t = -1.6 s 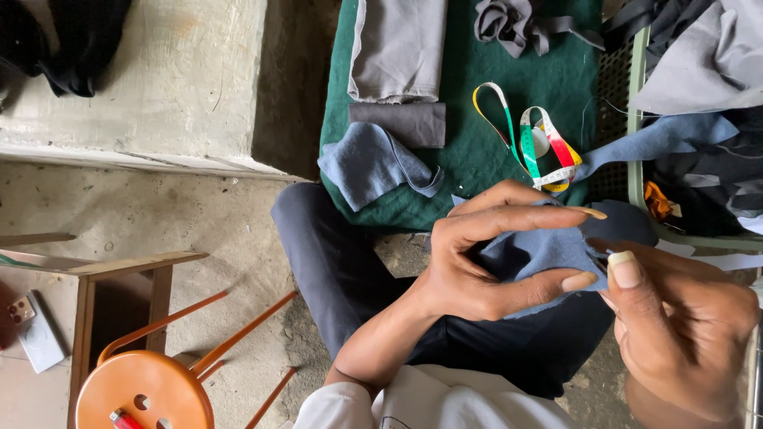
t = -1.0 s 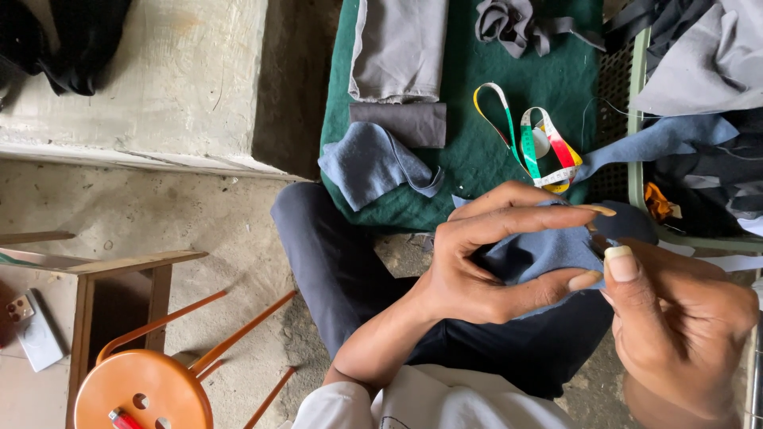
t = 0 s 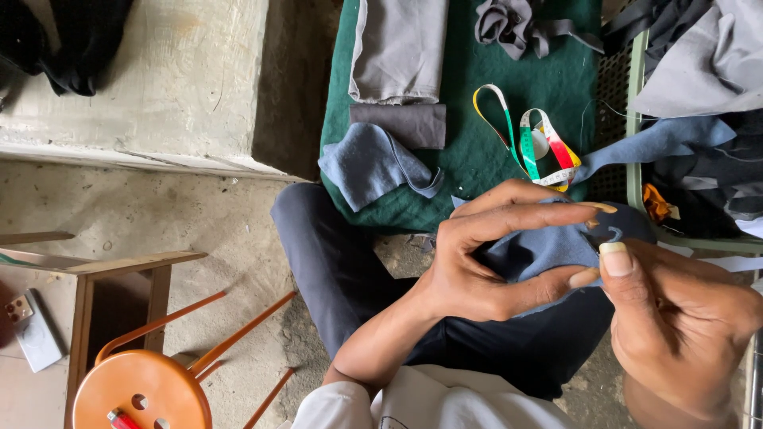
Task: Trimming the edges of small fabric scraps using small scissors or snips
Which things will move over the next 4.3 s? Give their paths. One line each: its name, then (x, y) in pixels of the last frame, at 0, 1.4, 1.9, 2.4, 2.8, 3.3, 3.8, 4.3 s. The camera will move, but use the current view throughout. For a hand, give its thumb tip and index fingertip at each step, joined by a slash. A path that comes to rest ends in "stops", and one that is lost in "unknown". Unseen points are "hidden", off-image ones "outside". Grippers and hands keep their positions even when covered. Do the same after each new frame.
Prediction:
right hand: (615, 243)/(620, 309) (615, 247)/(622, 315) (617, 246)/(615, 309) (617, 243)/(628, 319) (613, 246)/(624, 320) (613, 246)/(614, 308) (616, 240)/(637, 319) (622, 248)/(619, 315)

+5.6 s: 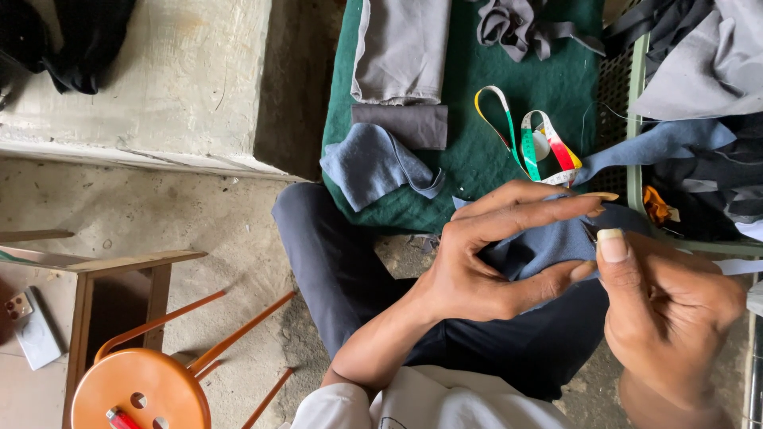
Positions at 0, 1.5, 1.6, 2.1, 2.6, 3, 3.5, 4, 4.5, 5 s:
right hand: (613, 233)/(625, 305) (617, 237)/(612, 292) (616, 237)/(606, 296) (612, 235)/(619, 305) (618, 237)/(607, 286) (615, 235)/(610, 291) (618, 237)/(609, 297) (619, 231)/(617, 297) (617, 232)/(616, 301) (621, 241)/(612, 303)

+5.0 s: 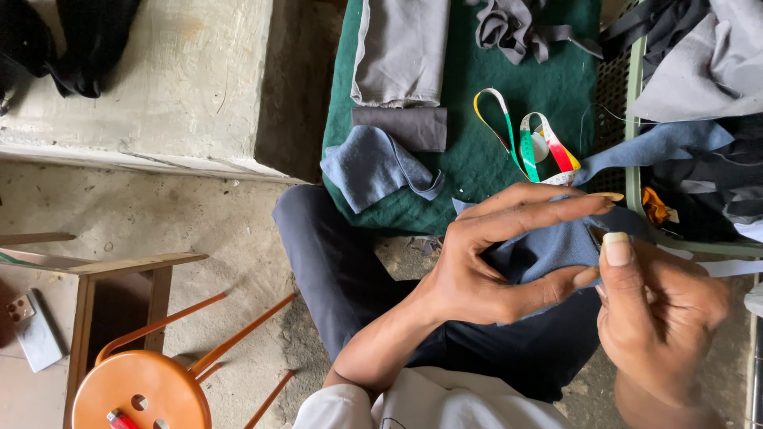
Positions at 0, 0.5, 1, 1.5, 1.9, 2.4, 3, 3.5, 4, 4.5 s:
small metal thread snips: (598, 237) (598, 236) (597, 235) (602, 237) (601, 236) (601, 235) (600, 237) (601, 236) (605, 235) (631, 261)
left hand: (588, 275)/(594, 201) (589, 276)/(597, 204) (589, 278)/(597, 205) (593, 285)/(603, 209) (595, 283)/(604, 207) (593, 282)/(600, 207) (599, 285)/(606, 209) (598, 285)/(607, 209) (596, 286)/(608, 208) (578, 275)/(590, 199)
right hand: (617, 241)/(609, 303) (615, 235)/(622, 308) (617, 235)/(610, 298) (618, 237)/(609, 300) (617, 237)/(614, 306) (615, 238)/(610, 308) (614, 237)/(601, 296) (615, 235)/(602, 294) (618, 236)/(604, 300) (634, 276)/(608, 266)

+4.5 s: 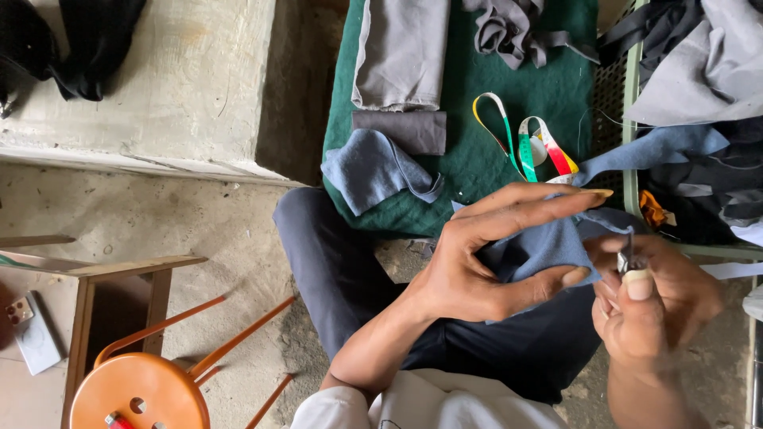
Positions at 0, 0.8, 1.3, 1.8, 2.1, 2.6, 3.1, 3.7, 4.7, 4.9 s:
small blue fabric scrap: (551, 247) (540, 259) (544, 250) (536, 226) (536, 232) (534, 248) (535, 270) (528, 283) stops
small metal thread snips: (627, 260) (637, 251) (633, 236) (632, 241) (627, 246) (692, 298) (585, 251) (577, 251) (569, 245) (569, 243)
left hand: (575, 272)/(585, 198) (546, 238)/(559, 195) (528, 221)/(559, 206) (508, 199)/(511, 202) (531, 222)/(529, 186) (545, 239)/(538, 194) (543, 245)/(547, 219) (539, 257)/(543, 242) (551, 267)/(560, 220) (553, 263)/(561, 217)
right hand: (630, 274)/(605, 265) (590, 233)/(589, 243) (595, 243)/(595, 222) (573, 232)/(590, 202) (570, 235)/(590, 205) (714, 314)/(679, 264) (600, 253)/(579, 238) (588, 253)/(577, 278) (581, 240)/(596, 299) (584, 238)/(609, 303)

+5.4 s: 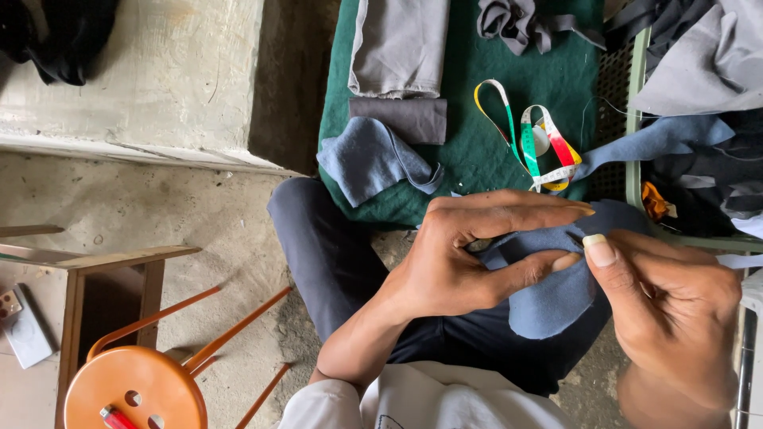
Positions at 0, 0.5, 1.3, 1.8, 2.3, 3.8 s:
left hand: (566, 266)/(580, 215) (558, 267)/(549, 243) (564, 270)/(574, 220) (564, 272)/(573, 218) (570, 275)/(583, 220) (570, 275)/(583, 222)
right hand: (595, 239)/(635, 313) (588, 241)/(622, 310) (588, 241)/(584, 291) (590, 240)/(618, 308) (595, 242)/(565, 261) (592, 241)/(563, 260)

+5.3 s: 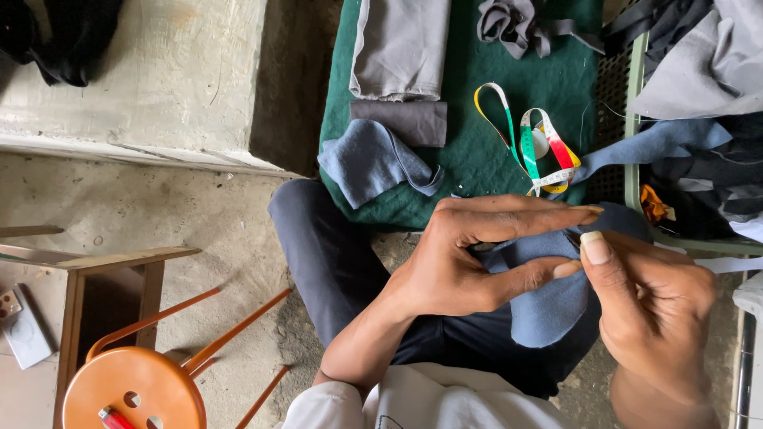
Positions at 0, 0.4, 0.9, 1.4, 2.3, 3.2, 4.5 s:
small blue fabric scrap: (547, 291) (544, 281) (546, 263) (549, 261) (552, 265) (551, 264) (539, 267)
left hand: (569, 275)/(586, 219) (550, 235)/(579, 197) (544, 236)/(539, 174) (548, 233)/(533, 183) (554, 242)/(531, 197) (551, 240)/(528, 195) (540, 236)/(519, 200)
right hand: (590, 240)/(562, 266) (589, 232)/(600, 296) (587, 227)/(626, 304) (595, 228)/(606, 298) (594, 232)/(622, 309) (593, 236)/(602, 300) (589, 250)/(604, 311)

